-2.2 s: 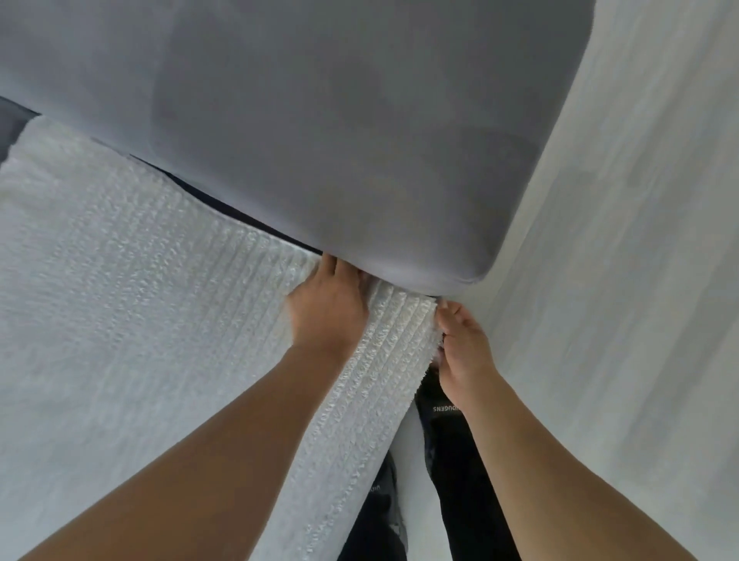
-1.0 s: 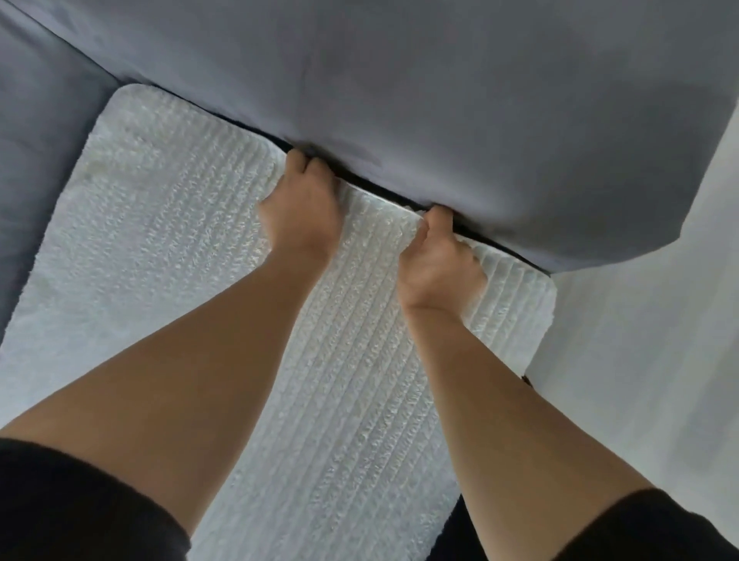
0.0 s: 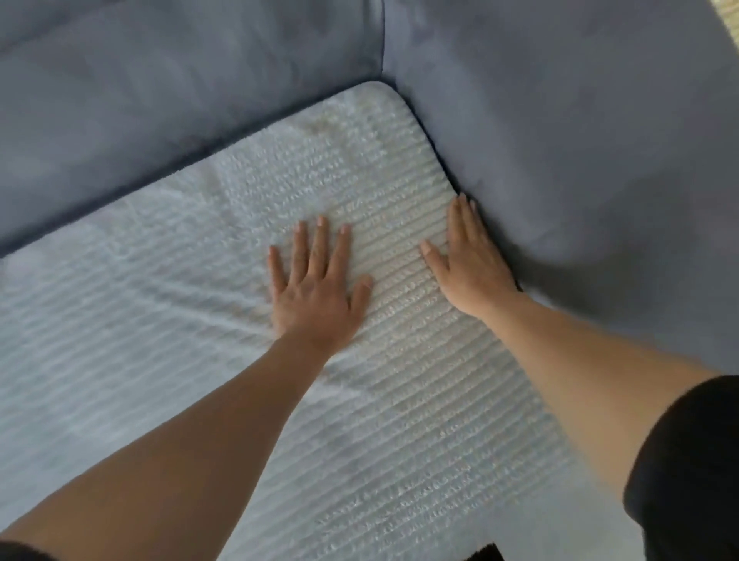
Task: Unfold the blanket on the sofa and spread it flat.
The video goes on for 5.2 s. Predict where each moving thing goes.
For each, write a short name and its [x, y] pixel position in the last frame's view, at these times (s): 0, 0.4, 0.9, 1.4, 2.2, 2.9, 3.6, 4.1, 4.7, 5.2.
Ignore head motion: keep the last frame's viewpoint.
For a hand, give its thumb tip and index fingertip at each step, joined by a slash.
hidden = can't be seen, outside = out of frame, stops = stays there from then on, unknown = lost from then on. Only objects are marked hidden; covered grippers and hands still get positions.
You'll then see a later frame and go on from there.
light grey ribbed blanket: [231, 335] [226, 347] [211, 361] [212, 360] [231, 378] [227, 408] [94, 545] outside outside outside
left hand: [365, 271]/[339, 224] [366, 261]/[338, 217] [265, 248]/[227, 217] [263, 249]/[223, 219] [287, 367]/[247, 334] [411, 473]/[353, 435] outside outside outside outside
right hand: [425, 240]/[460, 200] [356, 256]/[363, 204] [255, 230]/[251, 177] [349, 124]/[374, 89] [416, 238]/[436, 194] [472, 327]/[483, 278] [486, 458]/[506, 411] [185, 554]/[159, 483] [59, 560]/[3, 534] outside

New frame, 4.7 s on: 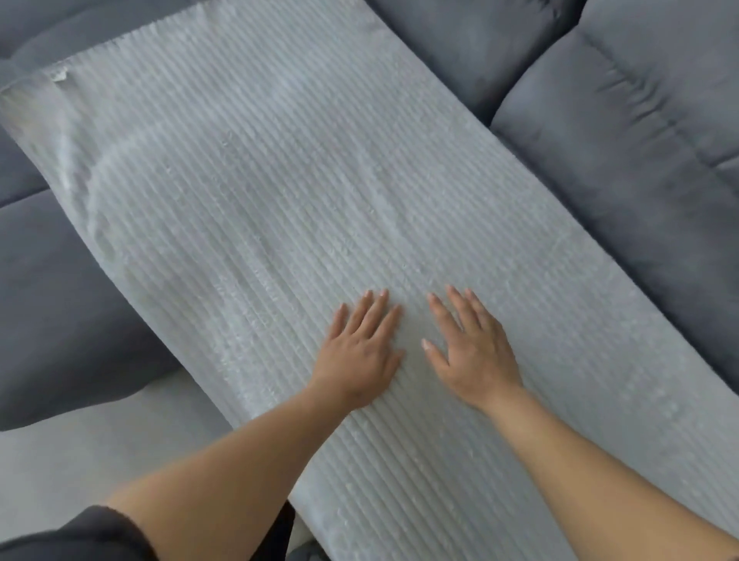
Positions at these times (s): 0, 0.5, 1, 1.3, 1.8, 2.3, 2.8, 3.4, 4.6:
light grey ribbed blanket: [358, 266] [330, 234] [331, 223] [327, 224] [310, 229] [314, 226] [315, 215] [345, 216] [288, 173]
left hand: [402, 349]/[393, 304] [374, 279]/[375, 240] [341, 256]/[353, 222] [329, 255]/[340, 227] [252, 321]/[257, 284] [241, 332]/[238, 297] [203, 323]/[207, 307] [346, 246]/[338, 219] [214, 193]/[191, 165]
right hand: [427, 346]/[436, 302] [381, 263]/[386, 229] [392, 190]/[418, 160] [419, 154]/[451, 139] [404, 142]/[446, 138] [282, 264]/[297, 241] [276, 273]/[282, 253] [427, 163]/[440, 153] [238, 169]/[238, 136]

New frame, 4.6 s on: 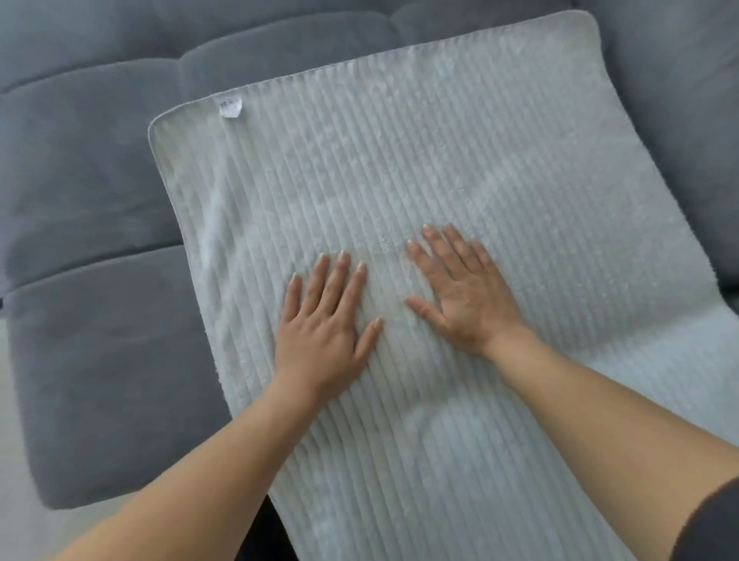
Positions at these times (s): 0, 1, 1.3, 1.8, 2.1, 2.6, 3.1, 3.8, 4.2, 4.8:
light grey ribbed blanket: [462, 301] [424, 227] [427, 218] [423, 220] [409, 225] [453, 233] [473, 248] [477, 263] [443, 229] [436, 224]
left hand: [373, 315]/[352, 265] [244, 189]/[240, 145] [276, 149]/[263, 123] [351, 133]/[337, 103] [357, 134]/[336, 104] [455, 143]/[445, 104] [462, 145]/[449, 107] [461, 145]/[449, 106] [443, 105]/[436, 67] [436, 101]/[431, 70]
right hand: [412, 293]/[418, 240] [364, 249]/[387, 213] [360, 251]/[377, 208] [380, 160]/[375, 115] [418, 104]/[425, 68] [457, 236]/[455, 194] [544, 163]/[552, 123] [626, 147]/[663, 166] [477, 92]/[491, 55] [533, 28]/[574, 21]

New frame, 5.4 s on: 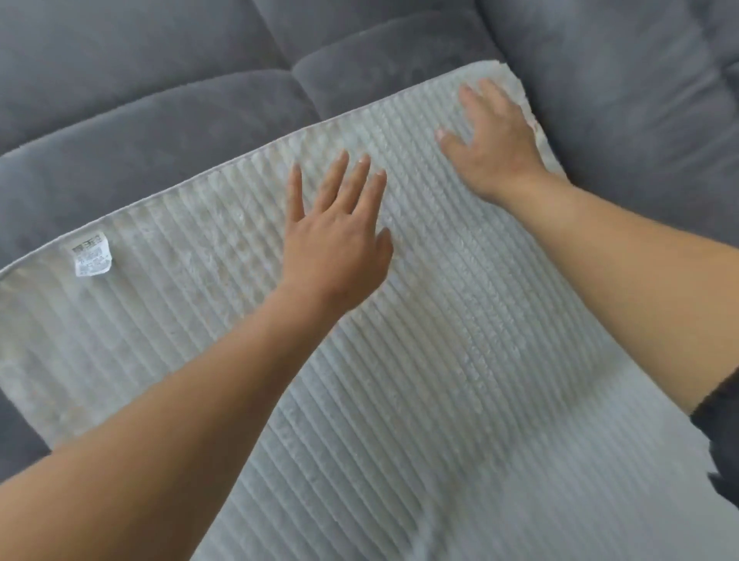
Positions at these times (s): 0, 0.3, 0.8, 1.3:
light grey ribbed blanket: [404, 370] [427, 376] [464, 478] outside
left hand: [384, 221]/[371, 165] [510, 487]/[524, 438] outside outside
right hand: [445, 123]/[471, 85] [549, 356]/[581, 326] [448, 520]/[494, 475] outside

